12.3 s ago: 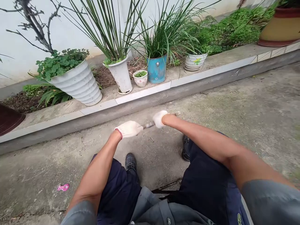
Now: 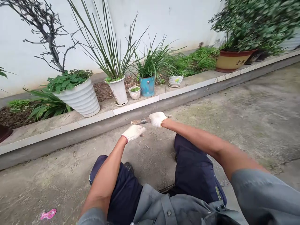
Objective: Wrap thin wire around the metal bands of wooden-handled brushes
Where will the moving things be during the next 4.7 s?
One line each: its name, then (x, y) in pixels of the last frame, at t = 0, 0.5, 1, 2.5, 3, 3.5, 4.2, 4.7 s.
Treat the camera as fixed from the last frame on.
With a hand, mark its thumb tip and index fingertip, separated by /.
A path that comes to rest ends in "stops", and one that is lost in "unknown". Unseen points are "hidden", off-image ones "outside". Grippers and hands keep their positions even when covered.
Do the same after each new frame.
wooden handle wrapped with thin wire: (145, 121) (139, 108) (145, 126) (147, 144) (141, 117) (146, 131) (144, 124) (143, 118)
left hand: (145, 129)/(142, 136) (140, 129)/(137, 134) (144, 131)/(140, 136) (141, 137)/(137, 139) (140, 131)/(137, 136) (144, 132)/(140, 138) (142, 131)/(137, 137) (138, 133)/(136, 137)
right hand: (153, 122)/(152, 121) (143, 114)/(145, 113) (151, 125)/(151, 123) (157, 145)/(156, 143) (143, 124)/(143, 124) (154, 133)/(153, 132) unknown

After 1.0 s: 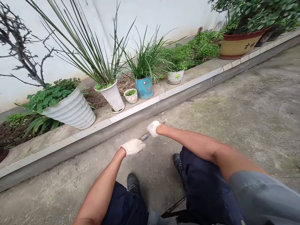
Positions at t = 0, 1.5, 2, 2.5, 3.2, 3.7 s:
wooden handle wrapped with thin wire: (145, 136) (149, 160) (139, 127) (147, 142) (144, 135) (141, 130)
left hand: (144, 145)/(140, 151) (141, 152)/(137, 154) (140, 145)/(137, 151) (145, 146)/(141, 153) (142, 144)/(137, 152) (138, 147)/(135, 152)
right hand: (153, 135)/(152, 132) (161, 162)/(160, 158) (142, 136)/(143, 136) (156, 144)/(155, 142) unknown

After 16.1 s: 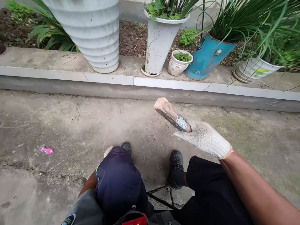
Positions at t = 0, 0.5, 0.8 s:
wooden handle wrapped with thin wire: (180, 122) (185, 132) (209, 123)
right hand: (175, 133)/(183, 134) (182, 140)/(185, 140) (198, 134)/(205, 138)

